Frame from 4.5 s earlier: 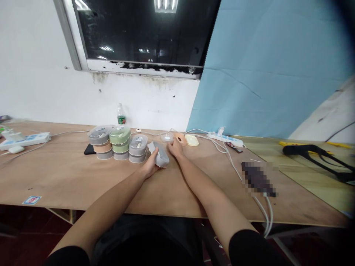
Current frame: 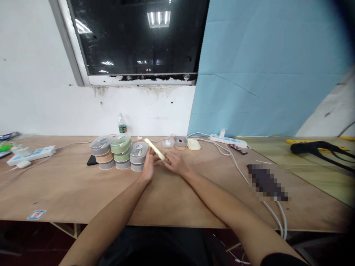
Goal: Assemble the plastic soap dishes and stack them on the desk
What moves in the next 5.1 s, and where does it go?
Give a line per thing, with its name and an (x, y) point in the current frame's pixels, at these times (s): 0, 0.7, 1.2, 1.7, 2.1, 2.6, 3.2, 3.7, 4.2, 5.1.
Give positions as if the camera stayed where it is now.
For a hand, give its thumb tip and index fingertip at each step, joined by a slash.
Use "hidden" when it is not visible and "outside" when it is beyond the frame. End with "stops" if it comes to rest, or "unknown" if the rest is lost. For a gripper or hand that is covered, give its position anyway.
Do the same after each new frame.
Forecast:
cream soap dish base: (155, 149) (201, 139) (197, 143) (200, 144) (195, 142) (193, 141) stops
gray soap dish body: (139, 154) (141, 152) (142, 153) (167, 166) (167, 166) (166, 165) (166, 165) (162, 167) (160, 170) (165, 164)
clear soap dish lid: (139, 150) (141, 148) (142, 149) (167, 163) (167, 163) (166, 162) (165, 162) (162, 147) (150, 143) (167, 140)
right hand: (164, 161)/(163, 158) (201, 144)/(204, 143) (199, 145)/(197, 146) (198, 150)/(201, 147) (198, 149)/(196, 146) (197, 147)/(196, 147) (200, 141)/(200, 143) (168, 158)/(165, 151) (158, 157)/(155, 155) (172, 145)/(169, 144)

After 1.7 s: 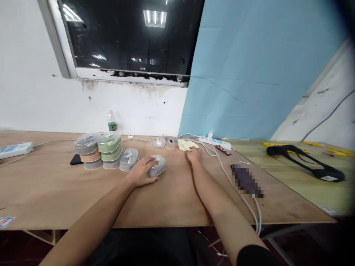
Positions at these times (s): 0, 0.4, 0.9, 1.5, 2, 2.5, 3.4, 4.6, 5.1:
cream soap dish base: (190, 145) (185, 142) (183, 142) stops
gray soap dish body: (157, 166) (157, 166) (156, 165) (156, 165) (152, 167) (150, 170) (155, 164) (152, 155) (147, 150)
clear soap dish lid: (157, 163) (157, 163) (155, 162) (155, 162) (153, 147) (140, 142) (158, 140) stops
cream soap dish base: hidden hidden hidden hidden hidden hidden hidden (154, 157) (182, 138)
left hand: (157, 178)/(160, 161) (158, 180)/(161, 164) (158, 176)/(157, 160) (158, 174)/(153, 157) (145, 154)/(145, 148) (145, 154)/(144, 146) (158, 176)/(154, 161) (148, 155)/(151, 158) (144, 154)/(146, 153)
right hand: (188, 151)/(190, 148) (188, 150)/(186, 147) (187, 147)/(185, 148) (189, 142)/(189, 143) (158, 158)/(156, 151) (148, 157)/(145, 155) (162, 145)/(160, 144) (162, 152)/(160, 149) (186, 145)/(188, 140)

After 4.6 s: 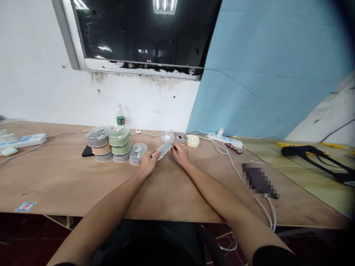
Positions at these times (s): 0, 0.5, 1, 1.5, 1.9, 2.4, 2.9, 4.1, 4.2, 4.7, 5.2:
gray soap dish body: (163, 151) (158, 145) (165, 149) (165, 148) (166, 149) (161, 144) (159, 139) (180, 134) stops
cream soap dish base: (165, 153) (192, 134) (196, 137) (193, 137) (193, 136) (194, 136) stops
gray soap dish body: (138, 154) (138, 154) (138, 154) (138, 154) (138, 154) (138, 154) (138, 154) (146, 153) (147, 153) (153, 159) (153, 160)
clear soap dish lid: (138, 151) (138, 151) (138, 151) (138, 151) (138, 151) (138, 151) (138, 151) (147, 150) (147, 150) (148, 147) (152, 137)
left hand: (159, 150)/(161, 153) (155, 149)/(157, 149) (162, 154)/(163, 153) (162, 155)/(163, 153) (163, 155)/(164, 154) (156, 149)/(159, 150) (157, 145)/(162, 145) (154, 159)/(147, 149) (154, 159)/(147, 149) (152, 148)/(143, 141) (152, 147)/(149, 143)
right hand: (172, 147)/(169, 145) (196, 142)/(198, 137) (200, 142)/(202, 139) (193, 144)/(194, 140) (192, 142)/(191, 142) (189, 141)/(190, 138) (168, 152)/(161, 147) (183, 136)/(182, 133) (184, 137)/(183, 133) (162, 154)/(160, 149) (158, 145)/(154, 143)

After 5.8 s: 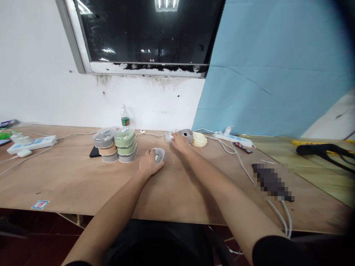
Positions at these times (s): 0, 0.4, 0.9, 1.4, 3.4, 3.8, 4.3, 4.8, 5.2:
gray soap dish body: (158, 157) (155, 148) (154, 146) (154, 146) (185, 128) stops
cream soap dish base: hidden (159, 153) (159, 153) (193, 123) (201, 135) stops
left hand: (164, 161)/(156, 150) (156, 149)/(151, 144) (154, 148)/(151, 143) (156, 149)/(150, 143) (159, 150)/(155, 143) (161, 152)/(157, 143) (161, 152)/(157, 143) (144, 142)/(137, 132) (135, 143)/(130, 135)
right hand: (173, 139)/(171, 137) (162, 161)/(161, 158) (160, 161)/(160, 163) (195, 136)/(192, 136) (189, 132)/(185, 131) (185, 138)/(186, 134) (186, 136)/(187, 133) (177, 147)/(175, 143) (171, 153)/(168, 151)

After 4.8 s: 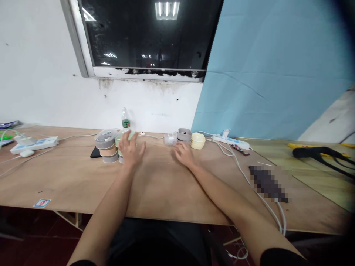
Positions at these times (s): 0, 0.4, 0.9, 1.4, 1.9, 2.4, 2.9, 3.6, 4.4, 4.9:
green soap dish body: (123, 138) (129, 139) (160, 151) (161, 158) (161, 159) (160, 156) (161, 154) (161, 148) stops
clear soap dish lid: (123, 134) (129, 135) (160, 148) (161, 154) (163, 141) (166, 132) (169, 138) (171, 136) stops
cream soap dish base: hidden hidden hidden hidden hidden hidden hidden (167, 151) (201, 139) (199, 137)
left hand: (144, 143)/(137, 133) (135, 144)/(130, 136) (161, 157)/(159, 148) (165, 159)/(157, 149) (154, 148)/(155, 142) (168, 167)/(161, 154) (165, 161)/(159, 152) (161, 151)/(160, 153) stops
right hand: (176, 148)/(174, 145) (170, 155)/(167, 152) (172, 154)/(169, 152) (171, 157)/(171, 158) (156, 155)/(153, 149) (168, 132)/(166, 132) (171, 139)/(168, 136) (173, 150)/(173, 151) (205, 145)/(204, 144) (197, 144)/(199, 141)

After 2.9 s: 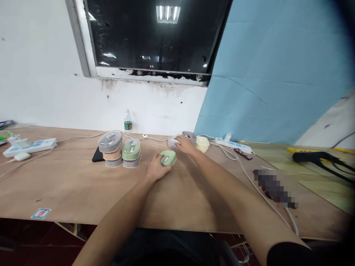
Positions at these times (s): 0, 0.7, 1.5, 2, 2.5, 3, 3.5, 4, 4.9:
green soap dish body: (168, 158) (169, 152) (168, 152) (168, 152) (169, 153) (165, 149) (186, 124) (188, 133) (190, 133)
cream soap dish base: hidden (175, 155) (206, 143) (204, 141) (206, 140) stops
green soap dish body: (131, 150) (131, 150) (131, 150) (131, 150) (131, 150) (131, 150) (131, 150) (133, 147) (143, 147)
clear soap dish lid: (131, 146) (131, 146) (131, 146) (131, 146) (131, 146) (131, 146) (131, 146) (133, 144) (143, 143)
left hand: (171, 165)/(165, 155) (168, 155)/(167, 157) (168, 157)/(166, 155) (168, 157)/(166, 155) (169, 157)/(167, 156) (163, 153)/(166, 155) (155, 149)/(152, 142) (143, 149)/(139, 143) (150, 152)/(146, 143)
right hand: (176, 142)/(173, 139) (179, 154)/(179, 155) (210, 149)/(208, 148) (201, 148)/(203, 145) (196, 150)/(201, 143) (169, 165)/(166, 157) (190, 135)/(186, 131) (192, 139)/(188, 134) (180, 157)/(177, 157)

